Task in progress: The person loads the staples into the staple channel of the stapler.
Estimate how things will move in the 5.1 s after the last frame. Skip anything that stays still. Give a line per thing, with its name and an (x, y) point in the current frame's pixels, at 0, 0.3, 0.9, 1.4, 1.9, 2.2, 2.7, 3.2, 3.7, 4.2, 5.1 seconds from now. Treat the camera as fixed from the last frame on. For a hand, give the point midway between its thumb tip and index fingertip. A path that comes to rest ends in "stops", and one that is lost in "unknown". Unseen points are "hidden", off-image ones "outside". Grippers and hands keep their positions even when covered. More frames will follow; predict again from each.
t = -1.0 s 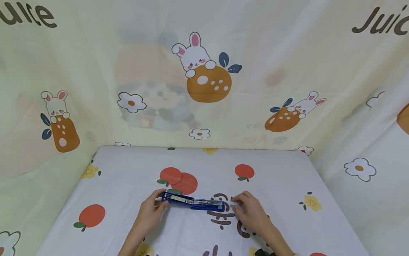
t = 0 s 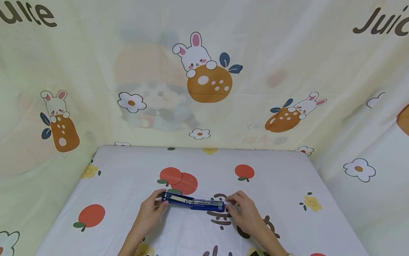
silver strip of staples: (228, 203) (227, 202) (224, 202) (222, 202) (220, 202) (218, 202) stops
right hand: (232, 202) (231, 201) (228, 201) (227, 201) stops

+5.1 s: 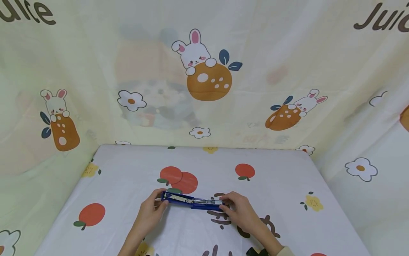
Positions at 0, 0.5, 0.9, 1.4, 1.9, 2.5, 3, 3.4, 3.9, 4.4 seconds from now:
blue stapler: (192, 203) (193, 203) (193, 203) (194, 202) (194, 202) (196, 202) (196, 201) (198, 201) (200, 201) (201, 201)
left hand: (176, 193) (176, 193) (176, 192) (179, 191) (184, 190) (189, 189) (190, 189) (193, 189) (197, 189) (200, 189)

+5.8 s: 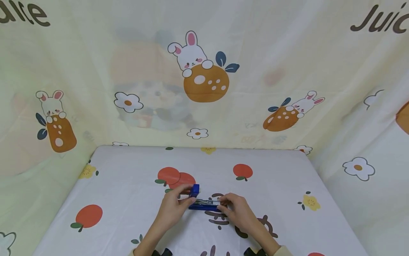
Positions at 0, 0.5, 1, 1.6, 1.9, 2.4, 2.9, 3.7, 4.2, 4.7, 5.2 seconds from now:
left hand: (202, 190) (203, 190) (205, 190) (208, 192) (208, 192) (210, 193) (212, 193) (215, 194) (217, 196) stops

